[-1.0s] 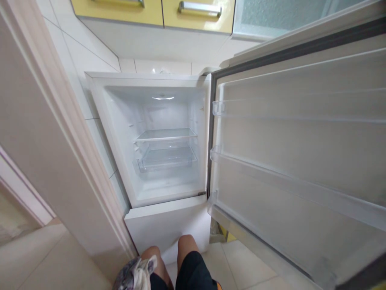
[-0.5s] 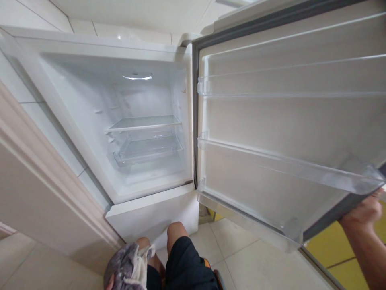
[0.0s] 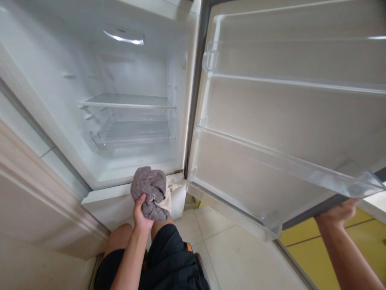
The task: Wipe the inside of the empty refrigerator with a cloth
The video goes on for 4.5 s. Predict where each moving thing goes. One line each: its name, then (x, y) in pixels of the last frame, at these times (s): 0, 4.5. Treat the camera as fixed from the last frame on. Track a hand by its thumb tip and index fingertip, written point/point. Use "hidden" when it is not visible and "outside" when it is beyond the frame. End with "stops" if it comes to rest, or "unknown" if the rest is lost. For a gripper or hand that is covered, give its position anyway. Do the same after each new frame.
grey-brown patterned cloth: (154, 193) (266, 211)
left hand: (145, 194)/(146, 188) (258, 217)/(261, 213)

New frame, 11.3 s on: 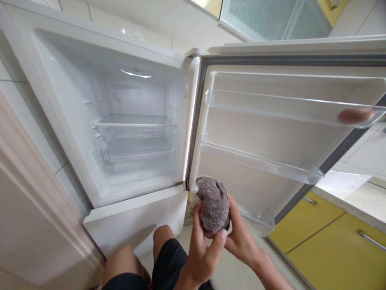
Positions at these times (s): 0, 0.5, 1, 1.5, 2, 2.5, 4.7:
grey-brown patterned cloth: (213, 205) (259, 210) outside (267, 153) (221, 145) (227, 146) (180, 168)
left hand: (220, 228)/(203, 202) (251, 247)/(243, 212) (221, 207)/(224, 214) (216, 203)/(219, 200) (218, 210)/(216, 201) (216, 206)/(213, 202) unknown
right hand: (211, 227)/(221, 193) (264, 222)/(274, 209) (340, 193)/outside (263, 165)/(272, 149) (200, 140)/(209, 143) (223, 144)/(222, 140) (188, 156)/(175, 156)

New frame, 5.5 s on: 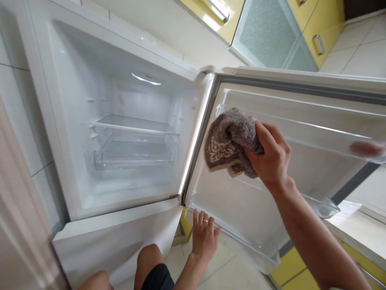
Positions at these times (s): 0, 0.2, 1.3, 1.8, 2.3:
grey-brown patterned cloth: (232, 143) (236, 160) (221, 153) (212, 150) (209, 188)
white refrigerator door with clear shelves: (283, 169) (281, 167) (279, 170) (278, 173) (301, 175)
right hand: (246, 144)/(247, 123) (255, 157)/(240, 149) (228, 146)/(219, 139) (224, 163)/(211, 157) (228, 181)/(214, 163)

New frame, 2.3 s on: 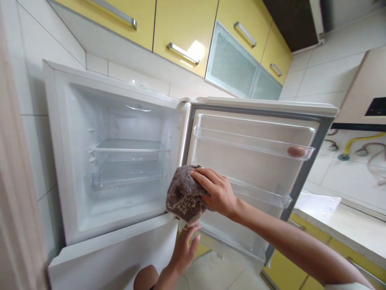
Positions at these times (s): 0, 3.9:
grey-brown patterned cloth: (186, 193) (245, 153)
right hand: (202, 187)/(188, 174) (309, 170)/(298, 169)

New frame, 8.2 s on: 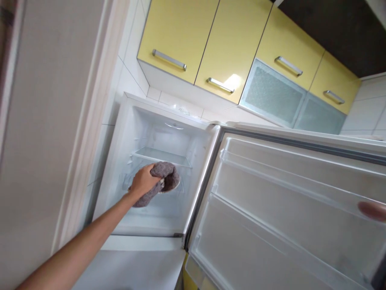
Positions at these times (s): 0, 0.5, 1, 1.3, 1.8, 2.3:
grey-brown patterned cloth: (159, 180) (124, 221) (121, 237) (121, 232) (139, 223) (167, 222)
left hand: (160, 175)/(160, 167) (124, 212)/(124, 211) (121, 225)/(115, 226) (125, 228)/(120, 229) (128, 224)/(135, 220) (98, 236)/(95, 233)

